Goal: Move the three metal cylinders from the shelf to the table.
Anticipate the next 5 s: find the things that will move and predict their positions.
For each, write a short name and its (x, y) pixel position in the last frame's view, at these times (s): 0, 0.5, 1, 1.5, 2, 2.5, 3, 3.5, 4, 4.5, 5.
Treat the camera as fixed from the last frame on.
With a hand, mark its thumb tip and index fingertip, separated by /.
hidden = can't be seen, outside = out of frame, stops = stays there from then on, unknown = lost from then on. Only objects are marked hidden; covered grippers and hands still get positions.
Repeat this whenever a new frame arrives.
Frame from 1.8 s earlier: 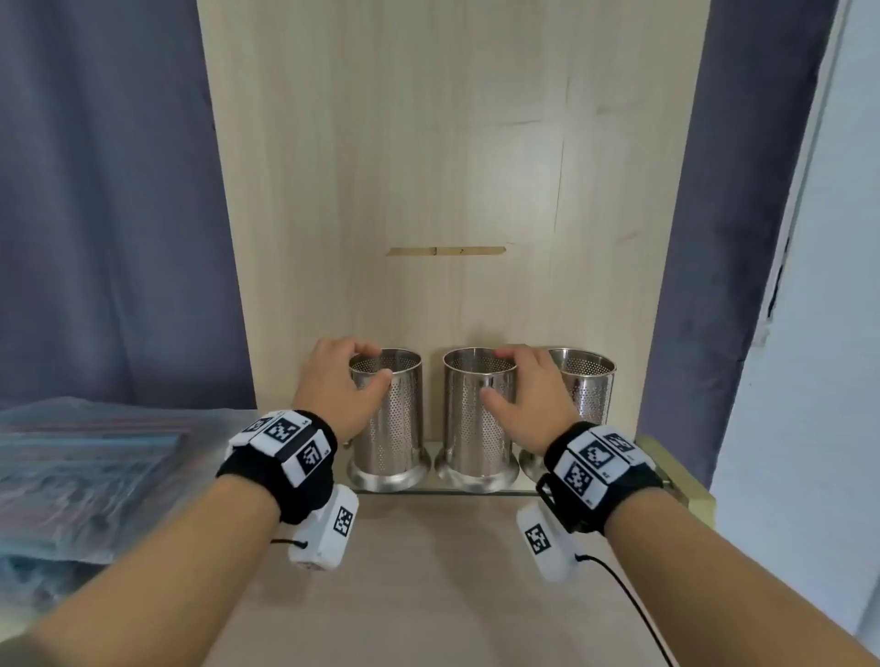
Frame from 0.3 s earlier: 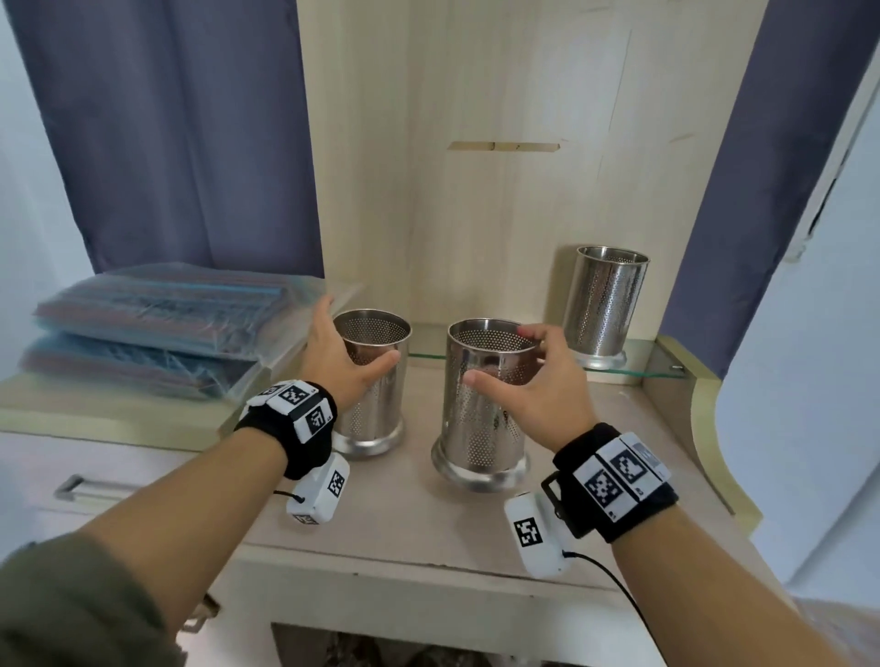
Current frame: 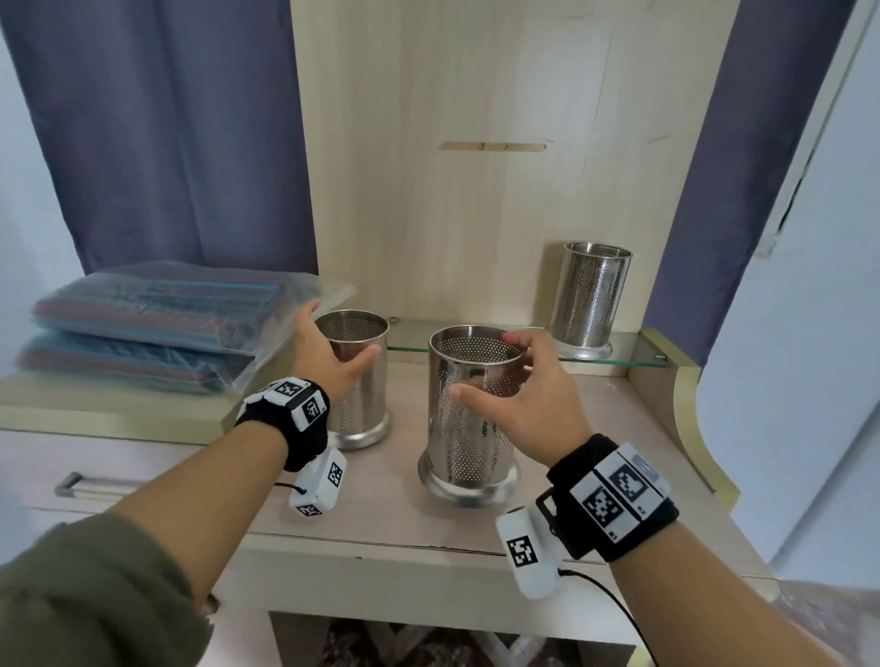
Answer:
perforated metal cylinder: (355, 378) (355, 380) (363, 352) stops
perforated metal cylinder: (472, 413) (442, 427) (340, 426) (331, 429) (341, 430) (340, 427) (343, 426) (350, 422) (349, 421) (338, 428) (328, 427)
perforated metal cylinder: (588, 298) (588, 298) (588, 298) (588, 298) (585, 296) (582, 297) (587, 336) (614, 382) (621, 394) (621, 385) (621, 385)
left hand: (376, 350)/(316, 302) (370, 355)/(311, 294) (332, 346)/(322, 321) (378, 372)/(354, 335) (381, 365)/(329, 341) (372, 371)/(321, 342) (375, 368)/(321, 341) (380, 361)/(326, 339) (382, 361)/(331, 337) (261, 337)/(240, 300) (260, 356)/(262, 276)
right hand: (453, 392)/(501, 339) (420, 412)/(464, 352) (318, 416)/(361, 354) (370, 423)/(384, 349) (556, 294)/(601, 260) (566, 272)/(624, 244) (567, 319)/(622, 287) (594, 365)/(650, 331) (612, 378)/(650, 344) (376, 436)/(390, 361) (312, 423)/(363, 347)

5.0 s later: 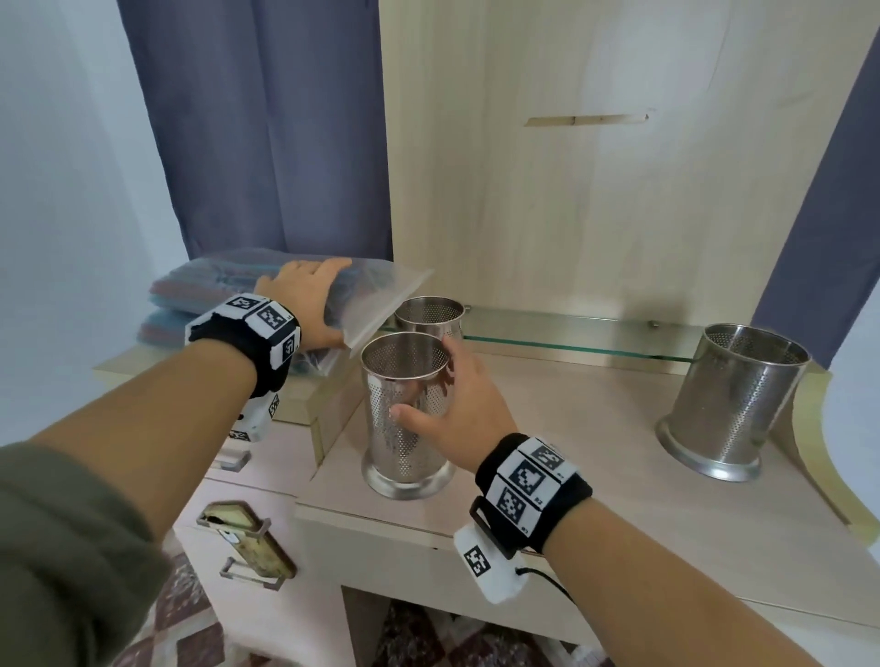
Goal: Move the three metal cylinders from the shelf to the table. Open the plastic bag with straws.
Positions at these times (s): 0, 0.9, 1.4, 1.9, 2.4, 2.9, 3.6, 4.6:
perforated metal cylinder: (407, 414) (405, 405) (424, 408) stops
clear plastic bag of colored straws: (275, 289) (274, 274) (524, 144) (649, 346) (592, 381) (599, 385) (615, 371) (611, 389)
left hand: (342, 340)/(344, 261) (300, 286)/(346, 211) (606, 138)/outside (709, 344)/(660, 149) (656, 358)/(571, 244) (630, 254)/(612, 275) (588, 198)/(621, 242) (628, 257)/(604, 290)
right hand: (393, 409)/(442, 335) (396, 393)/(438, 335) (597, 141)/(637, 100) (751, 169)/(719, 186) (635, 266)/(621, 262) (635, 265)/(626, 268) (649, 218)/(625, 253) (715, 297)/(721, 292)

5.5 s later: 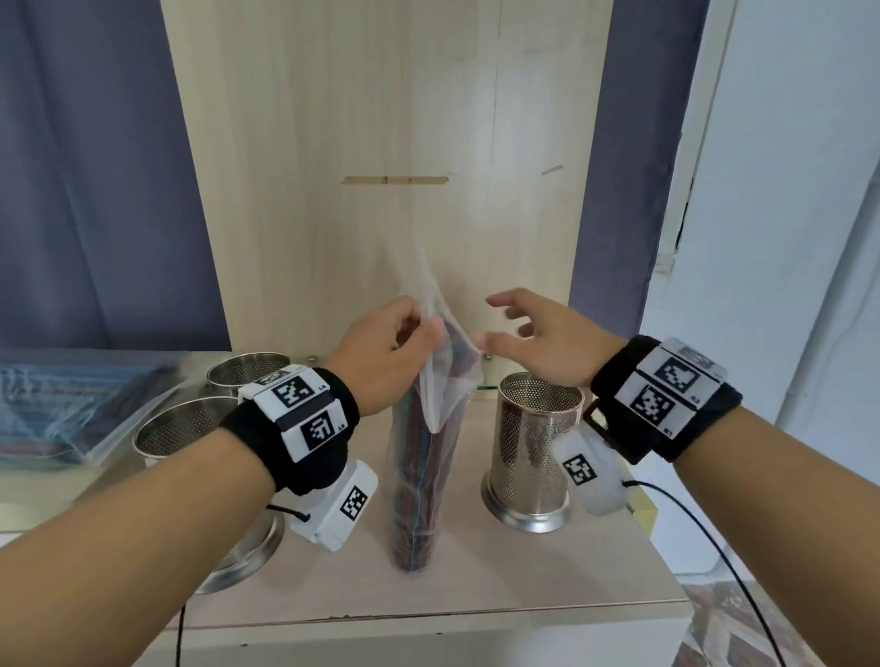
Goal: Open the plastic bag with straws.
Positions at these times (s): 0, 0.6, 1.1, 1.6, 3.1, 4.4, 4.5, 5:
clear plastic bag of colored straws: (428, 437) (422, 435) (412, 433) (413, 434) (414, 437) (406, 445) stops
left hand: (438, 315)/(432, 339) (422, 330)/(425, 343) (422, 332)/(422, 336) (405, 334)/(409, 316) (419, 331)/(424, 337) (426, 328)/(431, 339) (412, 328)/(424, 313) (436, 351)/(418, 290)
right hand: (472, 333)/(486, 302) (438, 304)/(447, 324) (424, 311)/(429, 329) (423, 323)/(429, 345) (414, 305)/(426, 338) (417, 366)/(409, 318) (416, 370)/(414, 309) (421, 359)/(428, 278)

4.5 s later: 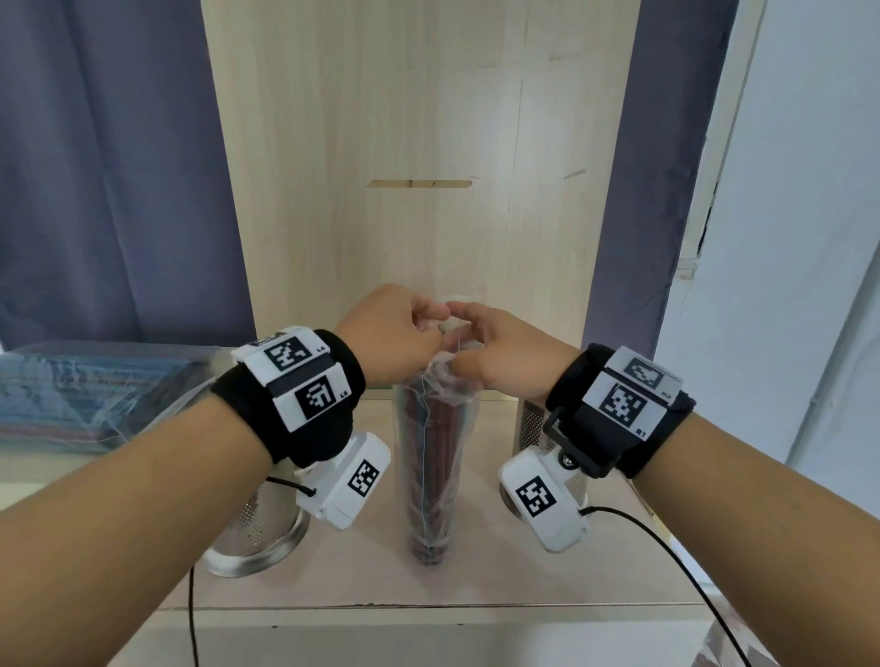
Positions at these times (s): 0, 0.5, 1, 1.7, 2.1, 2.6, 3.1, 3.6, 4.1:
left hand: (440, 326)/(451, 312) (464, 348)/(445, 290) (439, 320)/(396, 280) (438, 365)/(396, 370) (423, 381)/(406, 414) (453, 445)/(379, 306) (434, 466)/(386, 320) (439, 483)/(409, 353) (459, 453)/(426, 367)
right hand: (444, 367)/(440, 309) (449, 357)/(455, 278) (461, 332)/(449, 276) (469, 363)/(487, 361) (498, 357)/(476, 398) (468, 394)/(464, 360) (438, 449)/(475, 316) (436, 470)/(419, 401) (433, 402)/(481, 334)

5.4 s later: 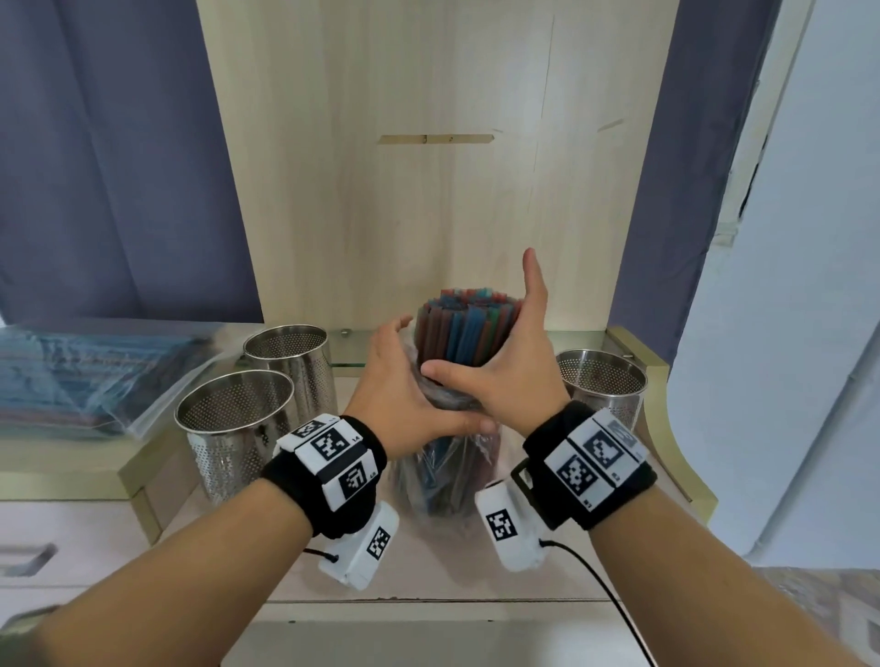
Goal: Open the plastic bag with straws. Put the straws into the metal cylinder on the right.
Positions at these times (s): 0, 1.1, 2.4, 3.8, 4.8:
clear plastic bag of colored straws: (454, 410) (444, 408) (436, 400) stops
bunch of red and blue straws: hidden hidden hidden (483, 365) (493, 330)
left hand: (492, 427)/(417, 309) (459, 442)/(410, 350) (450, 431)/(396, 356) (448, 430)/(386, 356) (448, 426)/(384, 366)
right hand: (426, 369)/(531, 249) (423, 378)/(497, 275) (416, 356)/(475, 310) (455, 329)/(464, 318) (475, 283)/(473, 284)

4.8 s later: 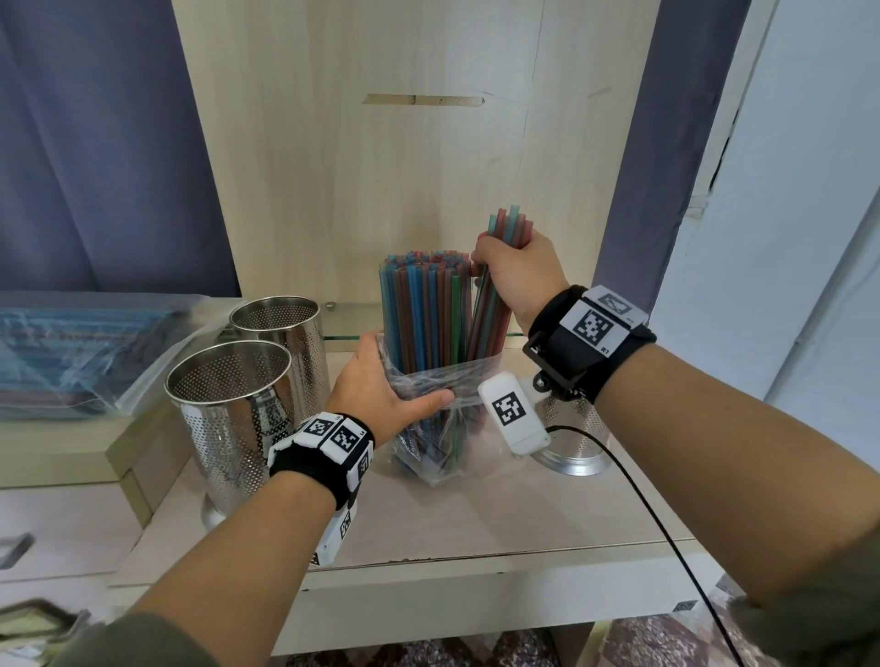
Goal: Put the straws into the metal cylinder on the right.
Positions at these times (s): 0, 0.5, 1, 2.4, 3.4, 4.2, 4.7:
bunch of red and blue straws: (495, 296) (509, 267) (550, 223) (600, 313) (606, 308) stops
left hand: (451, 393)/(380, 336) (451, 394)/(381, 336) (451, 394)/(387, 320) (443, 390)/(388, 327) (445, 390)/(391, 331) (443, 389)/(385, 322) (446, 390)/(385, 321)
right hand: (478, 248)/(477, 249) (495, 209)/(498, 207) (555, 143)/(558, 143) (577, 256)/(585, 248) (485, 280)/(518, 230) (452, 303)/(467, 286) (462, 300)/(476, 308)

